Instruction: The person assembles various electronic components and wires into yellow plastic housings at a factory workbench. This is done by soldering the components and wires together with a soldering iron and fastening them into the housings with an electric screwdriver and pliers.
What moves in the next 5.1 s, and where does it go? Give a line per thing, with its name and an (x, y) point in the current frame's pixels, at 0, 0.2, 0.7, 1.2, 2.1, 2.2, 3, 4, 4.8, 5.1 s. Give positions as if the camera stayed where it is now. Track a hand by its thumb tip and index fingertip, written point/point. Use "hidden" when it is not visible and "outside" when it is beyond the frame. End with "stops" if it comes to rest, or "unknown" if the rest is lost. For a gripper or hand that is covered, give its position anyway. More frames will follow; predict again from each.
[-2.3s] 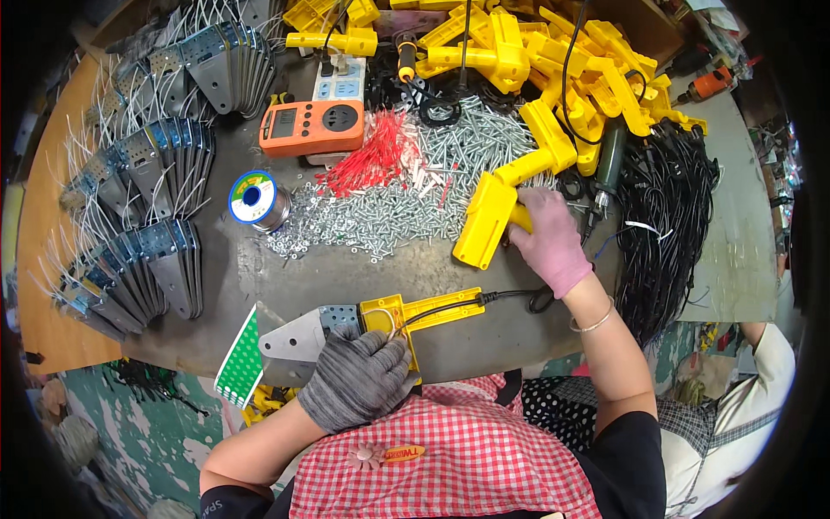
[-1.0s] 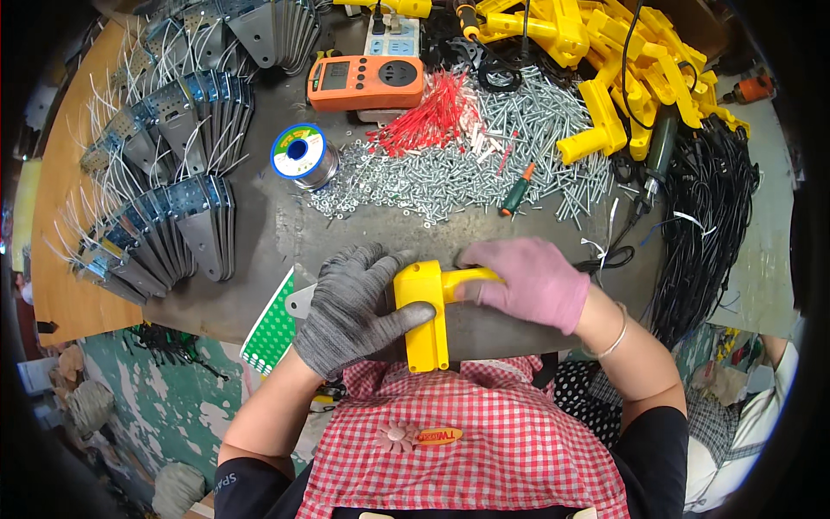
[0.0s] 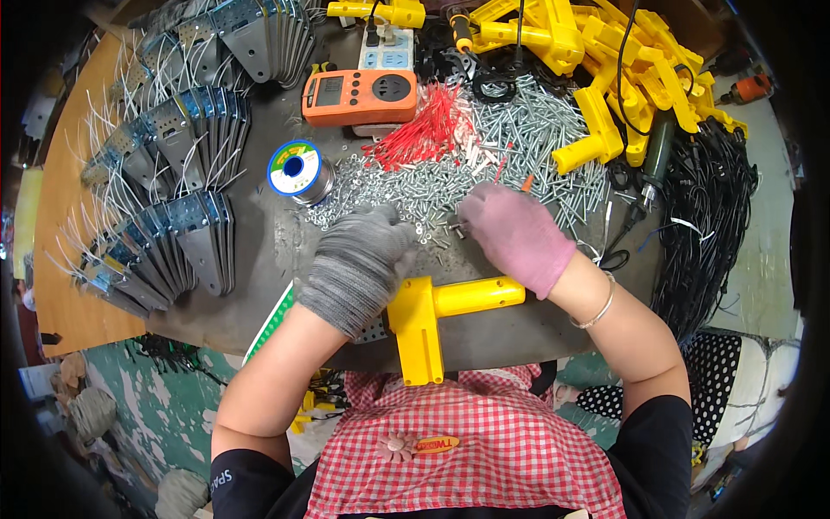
yellow plastic housing cover: (418, 306) (418, 306) (418, 306) (420, 310) (415, 308) (415, 308) (417, 332) (454, 312) (475, 289) (474, 287)
yellow housing base with metal plate: (388, 317) (388, 317) (388, 317) (390, 310) (385, 318) (385, 318) (389, 327) (410, 307) stops
left hand: (413, 252)/(407, 238) (425, 253)/(419, 241) (383, 266)/(384, 259) (412, 400)/(414, 382) (430, 240)/(420, 232) (435, 239)/(425, 230) (492, 305)/(492, 284) (492, 257)/(487, 233) (478, 282)/(483, 265) (479, 279)/(460, 279)
right hand: (474, 227)/(472, 221) (471, 231)/(471, 224) (455, 247)/(452, 237) (416, 287)/(412, 281) (460, 232)/(468, 226) (461, 232)/(470, 226) (503, 322)/(504, 316) (523, 243)/(523, 228) (471, 320)/(473, 313) (572, 279)/(574, 263)

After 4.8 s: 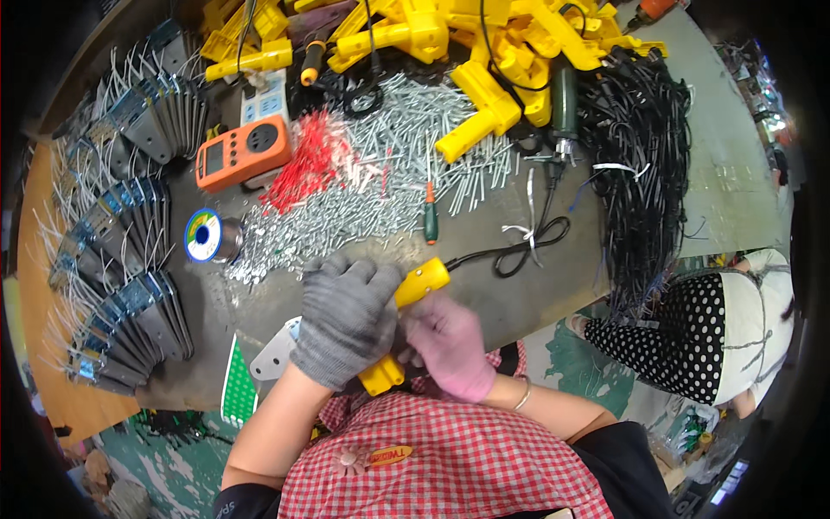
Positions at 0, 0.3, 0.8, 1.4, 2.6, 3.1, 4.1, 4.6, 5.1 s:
yellow plastic housing cover: (396, 298) (397, 295) (395, 301) (419, 293) (400, 319) (403, 319) (364, 315) (381, 311) (366, 314)
dark green electric screwdriver: (564, 101) (564, 101) (564, 101) (588, 94) (502, 257) (526, 298) (456, 466) (462, 510) (417, 491)
yellow plastic housing half: hidden (566, 27) outside outside hidden hidden hidden hidden hidden
left hand: (390, 292)/(389, 275) (392, 289)/(372, 294) (405, 299)/(378, 290) (418, 316)/(408, 274) (431, 301)/(416, 273) (428, 302)/(416, 274) (366, 335)/(334, 301) (383, 328)/(355, 288) (369, 332)/(343, 287)
right hand: (400, 329)/(402, 322) (483, 264)/(482, 248) (586, 6)/outside (546, 131)/(549, 95) (408, 294)/(419, 235) (421, 313)/(436, 271) (374, 434)/(383, 417) (368, 476)/(369, 472) (353, 461)/(348, 454)

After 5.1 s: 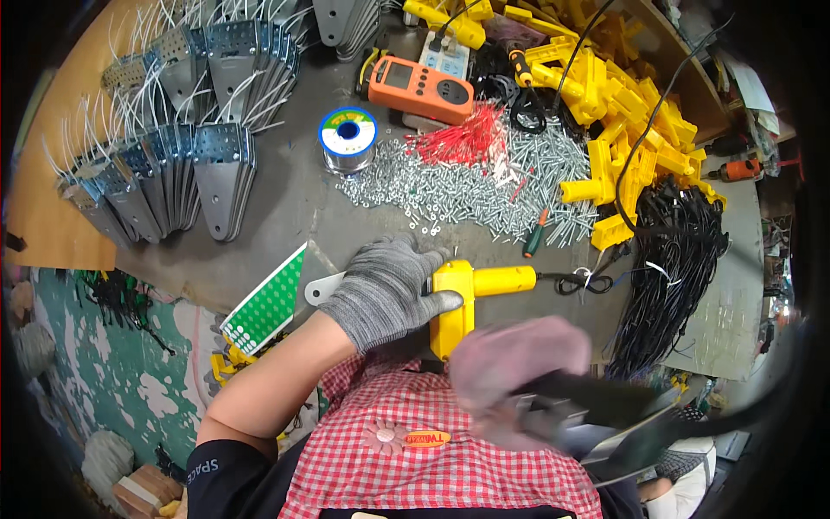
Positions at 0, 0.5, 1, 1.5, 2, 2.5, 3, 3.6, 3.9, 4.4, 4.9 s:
yellow plastic housing cover: (456, 285) (446, 298) (448, 304) (448, 304) (439, 305) (439, 309) (441, 306) (443, 305) (447, 298) stops
yellow housing base with metal plate: (429, 283) (419, 293) (423, 300) (423, 300) (413, 304) (412, 306) (415, 302) (417, 302) (420, 295) stops
dark green electric screwdriver: (577, 415) (581, 288) (626, 224) (588, 275) (585, 272) (582, 277) (582, 278) (584, 279) (582, 277) (585, 311) (580, 306)
left hand: (451, 302)/(437, 254) (461, 305)/(446, 263) (406, 244)/(407, 230) (402, 277)/(399, 256) (411, 329)/(431, 274) (408, 254)/(415, 244) (401, 298)/(407, 277) (401, 299)/(408, 281) (406, 283)/(413, 271) (393, 251)/(392, 241) (393, 323)/(396, 312)
right hand: (482, 403)/(494, 392) (467, 292)/(485, 267) (660, 234)/(635, 183) (604, 275)/(597, 253) (601, 268)/(593, 245) (604, 272)/(595, 246) (606, 278)/(599, 254) (605, 280)/(599, 260) (609, 276)/(601, 252) (609, 314)/(601, 291) (603, 307)/(596, 283)

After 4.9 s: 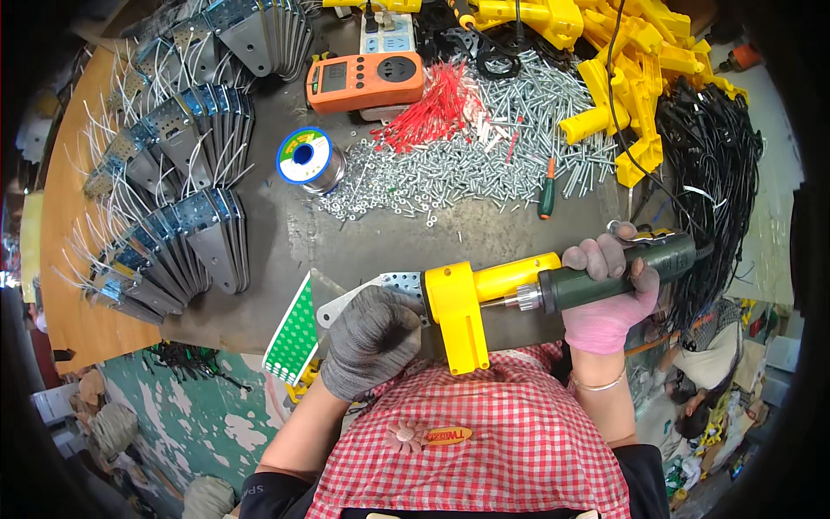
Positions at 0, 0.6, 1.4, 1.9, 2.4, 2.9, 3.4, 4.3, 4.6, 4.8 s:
yellow plastic housing cover: (455, 295) (453, 296) (444, 300) (446, 293) (297, 289) (274, 291) stops
yellow housing base with metal plate: (425, 298) (423, 298) (405, 300) (399, 302) (301, 325) (290, 315) stops
black bundled power cord: (613, 239) (613, 239) (613, 239) (613, 239) (417, 88) (330, 46) (337, 44) (275, 84) stops
dark green electric screwdriver: (613, 272) (614, 272) (626, 273) (666, 224) (669, 213) stops
green sticker sheet: (292, 333) (292, 333) (292, 333) (292, 333) (292, 333) (292, 333) (296, 355) (288, 365) stops
left hand: (415, 329)/(411, 319) (419, 332)/(414, 321) (401, 328)/(395, 322) (430, 368)/(446, 346) (273, 307)/(251, 265) (243, 347)/(209, 333) (285, 374)/(281, 353) (299, 372)/(289, 362) (292, 373)/(285, 361) (281, 375)/(262, 369)
right hand: (644, 265)/(631, 236) (643, 266)/(631, 240) (660, 257)/(640, 228) (640, 204)/(639, 198) (442, 124)/(444, 112) (399, 44)/(392, 30) (407, 57)/(415, 38) (287, 369)/(289, 364) (287, 365)/(288, 360) (260, 305)/(254, 299)

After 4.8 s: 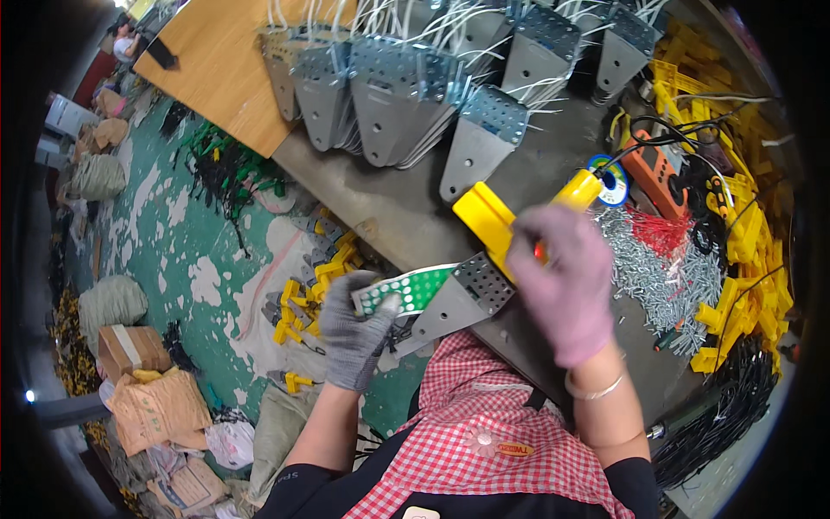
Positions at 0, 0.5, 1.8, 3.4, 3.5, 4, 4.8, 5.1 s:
yellow plastic housing cover: (506, 236) (530, 240) hidden hidden hidden hidden hidden hidden
black bundled power cord: (664, 138) (681, 135) hidden hidden hidden hidden hidden hidden
green sticker sheet: (407, 291) (479, 222) stops
small black component: hidden hidden hidden (704, 243) (715, 266) (647, 365) (609, 364) (604, 362)
left hand: (394, 301)/(377, 279) (539, 278)/(561, 231) (393, 335)/(410, 311) (602, 385)/(633, 357) (599, 387)/(630, 357) (621, 371)/(624, 354) (606, 380)/(634, 356) (601, 379)/(627, 353)
right hand: (512, 248)/(514, 239) (692, 186)/(710, 170) (616, 372)/(625, 349) (699, 260)/(701, 255) (704, 291)/(708, 285) (639, 384)/(646, 371) (770, 267)/(773, 255) unknown

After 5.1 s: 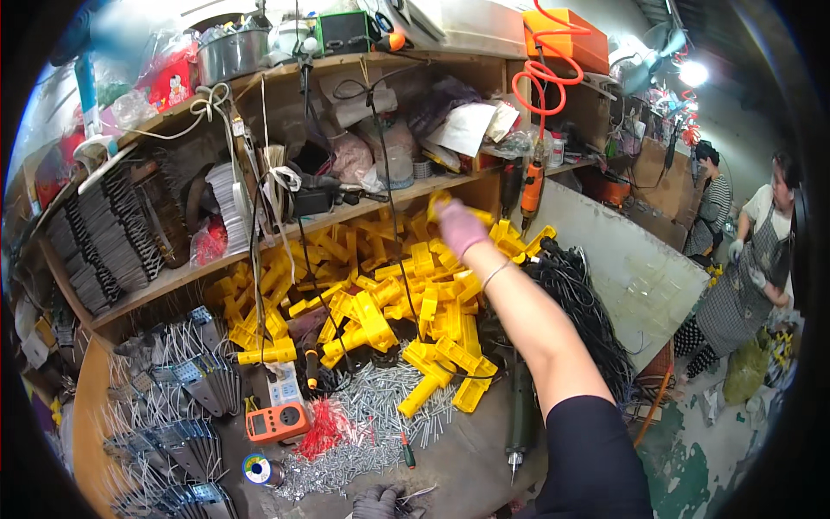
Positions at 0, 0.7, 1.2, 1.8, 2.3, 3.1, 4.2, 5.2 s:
yellow plastic housing half: hidden hidden hidden (433, 234) (493, 425) (312, 468) (380, 469) (389, 469)
yellow plastic housing half: (444, 208) (518, 239) stops
left hand: (421, 510)/(403, 489) (416, 506)/(400, 488) (414, 512)/(400, 492) (418, 514)/(400, 492) (421, 518)/(405, 487) (327, 492)/(316, 465) (388, 489)/(366, 468) (396, 494)/(382, 473)
right hand: (444, 224)/(440, 218) (463, 253)/(455, 243) (412, 272)/(414, 264) (429, 248)/(431, 231) (488, 445)/(496, 428) (454, 427)/(453, 426) (408, 448)/(403, 441) (404, 477)/(398, 474)

